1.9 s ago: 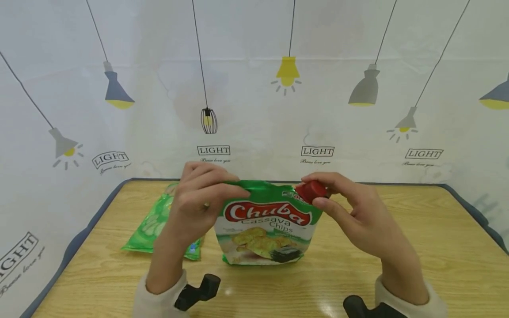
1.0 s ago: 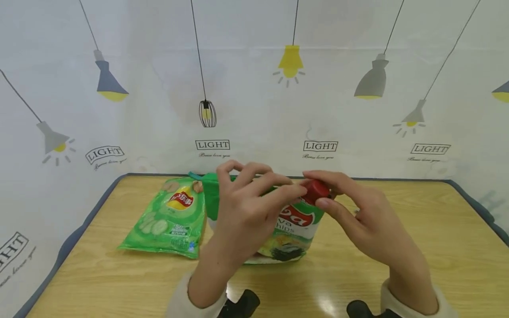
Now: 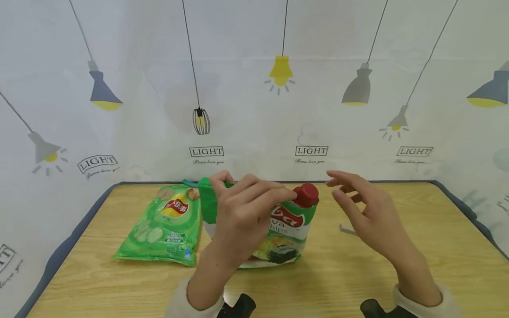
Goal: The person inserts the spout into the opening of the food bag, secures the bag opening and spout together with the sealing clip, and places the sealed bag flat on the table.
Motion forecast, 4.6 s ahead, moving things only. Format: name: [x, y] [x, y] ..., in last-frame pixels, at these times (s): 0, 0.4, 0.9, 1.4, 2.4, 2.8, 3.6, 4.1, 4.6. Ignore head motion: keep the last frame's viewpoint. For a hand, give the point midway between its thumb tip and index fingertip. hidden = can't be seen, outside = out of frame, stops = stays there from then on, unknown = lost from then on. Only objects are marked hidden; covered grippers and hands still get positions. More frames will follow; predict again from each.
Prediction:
green and white Chuba cassava chips bag: [274, 231] [273, 232] [270, 232] [268, 236] [268, 236] [268, 236] [267, 237] [267, 238] [273, 245]
gray-blue plastic sealing clip: [348, 231] [348, 231] [369, 231] [373, 234] [368, 225] [366, 213] hidden hidden hidden
right hand: [329, 183] [368, 219] [376, 234] [377, 236] [374, 230] [378, 219] [384, 214] [367, 210] [342, 213]

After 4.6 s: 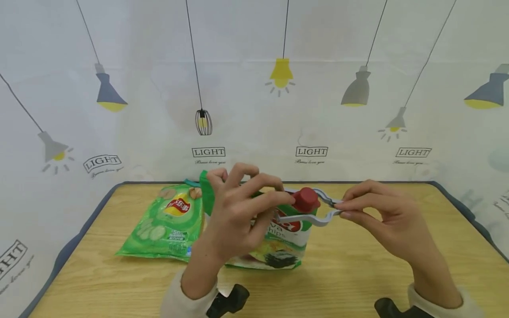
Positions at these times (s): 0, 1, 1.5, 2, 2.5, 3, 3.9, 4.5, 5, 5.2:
green and white Chuba cassava chips bag: [272, 240] [272, 242] [272, 242] [272, 239] [265, 234] stops
red capped pour spout: [306, 200] [303, 196] [302, 197] [301, 195] [301, 194] [299, 193] [298, 194] [296, 199] stops
gray-blue plastic sealing clip: [320, 217] [303, 211] [303, 213] [302, 209] [299, 210] [296, 208] [294, 209] [291, 214] stops
left hand: [285, 199] [292, 203] [291, 204] [290, 201] [272, 194] [268, 195] [269, 197] [266, 200] stops
right hand: [339, 211] [321, 206] [321, 207] [322, 201] [323, 203] [315, 198] [312, 204] [310, 210] [310, 213] [309, 215]

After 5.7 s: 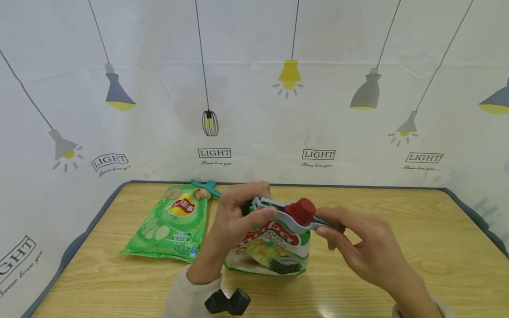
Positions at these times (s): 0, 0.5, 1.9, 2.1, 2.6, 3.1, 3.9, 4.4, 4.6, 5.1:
green and white Chuba cassava chips bag: [267, 239] [267, 242] [264, 233] [267, 231] [266, 231] [266, 228] [270, 213] [270, 209] [266, 208] [260, 212]
red capped pour spout: [301, 211] [299, 213] [313, 194] [316, 191] [315, 189] [313, 186] [312, 162] [310, 157] [304, 155] [290, 157]
gray-blue plastic sealing clip: [295, 224] [291, 226] [305, 205] [308, 201] [307, 199] [306, 195] [307, 169] [306, 164] [301, 162] [287, 163]
left hand: [267, 210] [263, 210] [237, 190] [225, 189] [231, 240] [246, 248] [246, 242] [244, 235] [240, 233] [234, 234]
right hand: [314, 223] [312, 226] [323, 206] [325, 204] [323, 202] [323, 200] [294, 244] [294, 241] [289, 239] [284, 238]

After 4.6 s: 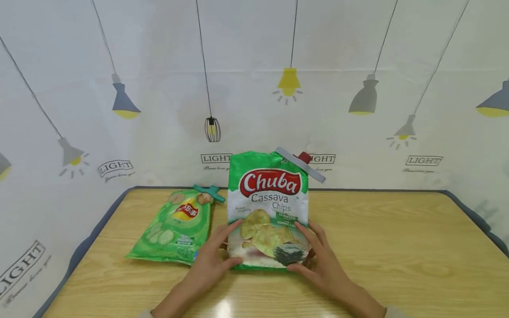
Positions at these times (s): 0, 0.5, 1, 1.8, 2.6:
green and white Chuba cassava chips bag: [268, 211] [262, 214] [261, 226] [263, 238] [262, 243]
red capped pour spout: [305, 158] [291, 161] [289, 174] [288, 193] [286, 195]
gray-blue plastic sealing clip: [301, 165] [288, 167] [287, 179] [286, 196] [284, 198]
left hand: [243, 236] [237, 237] [237, 239] [238, 243] [239, 248]

